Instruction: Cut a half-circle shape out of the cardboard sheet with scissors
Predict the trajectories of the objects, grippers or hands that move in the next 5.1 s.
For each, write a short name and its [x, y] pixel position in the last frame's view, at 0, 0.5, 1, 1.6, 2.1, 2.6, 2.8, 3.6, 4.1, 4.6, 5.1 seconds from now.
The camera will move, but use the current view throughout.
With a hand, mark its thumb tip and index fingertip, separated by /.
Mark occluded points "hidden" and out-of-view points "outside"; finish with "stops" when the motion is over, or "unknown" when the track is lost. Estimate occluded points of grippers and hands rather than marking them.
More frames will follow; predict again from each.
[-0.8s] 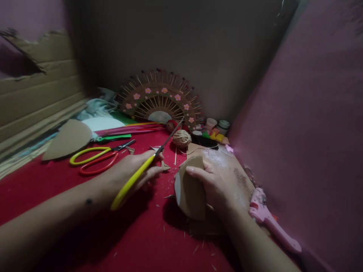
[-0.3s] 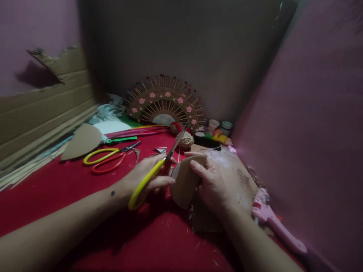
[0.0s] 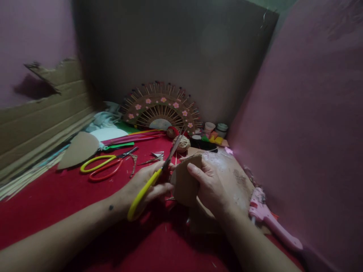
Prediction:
large yellow-handled scissors: [162, 169] [158, 169] [158, 168] [156, 165] [159, 170] [154, 166] [154, 163] [160, 174] [162, 176] [161, 176] [157, 170]
brown cardboard half-circle: [186, 181] [188, 182] [182, 178] [188, 186] [188, 191] [185, 185] [184, 181] [192, 163] [195, 164] stops
left hand: [176, 185]/[176, 175] [173, 181]/[168, 175] [173, 184]/[172, 172] [173, 176]/[170, 161] [173, 182]/[168, 165] [167, 180]/[167, 163] [167, 177]/[164, 164] [166, 177]/[168, 176] [164, 180]/[169, 174] [164, 181]/[168, 177] [160, 176]/[166, 171]
right hand: [188, 166]/[184, 164] [188, 165]/[185, 159] [192, 161]/[192, 158] [182, 167]/[177, 165] [173, 180]/[166, 187] [188, 167]/[171, 170] [196, 159]/[176, 167] [191, 162]/[191, 153] [194, 162]/[195, 156] [192, 162]/[193, 153] [193, 165]/[193, 156]

